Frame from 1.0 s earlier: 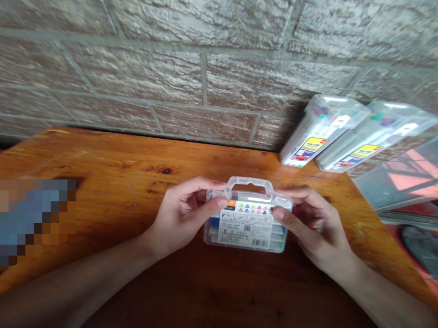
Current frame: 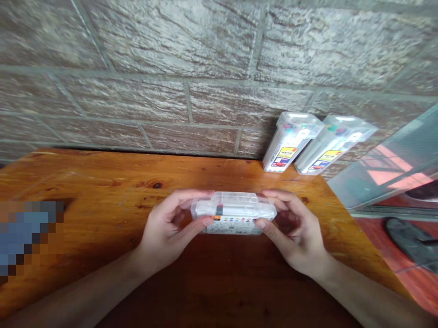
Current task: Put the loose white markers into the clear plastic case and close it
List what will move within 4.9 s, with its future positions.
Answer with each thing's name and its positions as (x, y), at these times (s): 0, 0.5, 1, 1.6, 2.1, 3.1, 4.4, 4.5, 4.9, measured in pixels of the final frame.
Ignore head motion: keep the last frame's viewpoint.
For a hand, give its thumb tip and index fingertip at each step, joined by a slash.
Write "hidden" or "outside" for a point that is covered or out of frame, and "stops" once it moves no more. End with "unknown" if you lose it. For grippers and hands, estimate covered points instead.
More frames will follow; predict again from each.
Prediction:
clear plastic marker case with handle: (233, 215) (238, 220) (233, 209) (227, 199) (219, 204) (230, 208) (222, 199) stops
left hand: (210, 217)/(207, 197) (218, 232)/(218, 211) (217, 218)/(219, 194) (244, 242)/(230, 186) (197, 194)/(209, 187) (199, 221)/(204, 198) (199, 211)/(198, 192) (198, 208)/(197, 190) (196, 207)/(198, 188)
right hand: (256, 221)/(262, 194) (247, 229)/(248, 216) (247, 217)/(246, 206) (228, 231)/(234, 206) (258, 182)/(256, 169) (249, 210)/(245, 195) (241, 212)/(241, 196) (241, 214)/(240, 199) (242, 213)/(240, 200)

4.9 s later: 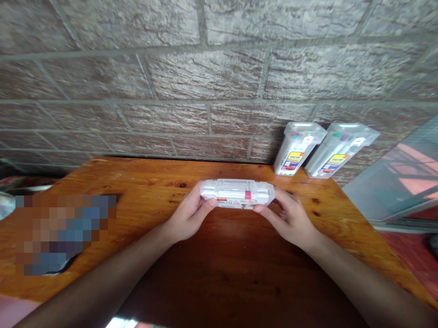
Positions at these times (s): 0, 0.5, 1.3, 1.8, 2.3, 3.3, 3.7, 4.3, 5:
clear plastic marker case with handle: (237, 195) (239, 194) (243, 199) (244, 202) (240, 198) (239, 213) (239, 214) (242, 213) (240, 195)
left hand: (218, 199)/(219, 185) (219, 200)/(220, 183) (221, 206)/(221, 195) (221, 208)/(224, 196) (220, 198)/(223, 187) (218, 191)/(222, 197) (218, 191)/(224, 193) (224, 195)/(225, 200) (217, 209)/(218, 171)
right hand: (255, 206)/(254, 196) (255, 206)/(253, 193) (263, 211)/(258, 200) (263, 211)/(243, 207) (257, 204)/(258, 186) (265, 194)/(257, 207) (263, 194)/(259, 209) (264, 191)/(256, 203) (268, 209)/(260, 168)

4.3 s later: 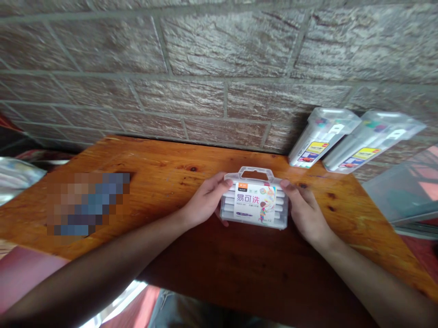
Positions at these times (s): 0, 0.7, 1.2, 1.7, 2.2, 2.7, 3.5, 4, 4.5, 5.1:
clear plastic marker case with handle: (255, 200) (256, 182) (255, 182) (256, 181) (254, 177) (254, 178) (256, 177) (259, 177) (257, 180) (261, 182)
left hand: (238, 181)/(238, 186) (231, 194)/(232, 156) (232, 197)/(231, 155) (233, 199)/(232, 153) (233, 196)/(229, 152) (229, 197)/(228, 152) (231, 178)/(236, 167) (233, 183)/(237, 165) (232, 180)/(238, 169) (240, 190)/(243, 160)
right hand: (281, 181)/(269, 192) (286, 198)/(279, 156) (282, 205)/(282, 153) (280, 209)/(283, 152) (280, 200)/(281, 155) (282, 199)/(281, 155) (275, 191)/(269, 170) (276, 189)/(269, 176) (277, 183)/(267, 176) (278, 181)/(272, 183)

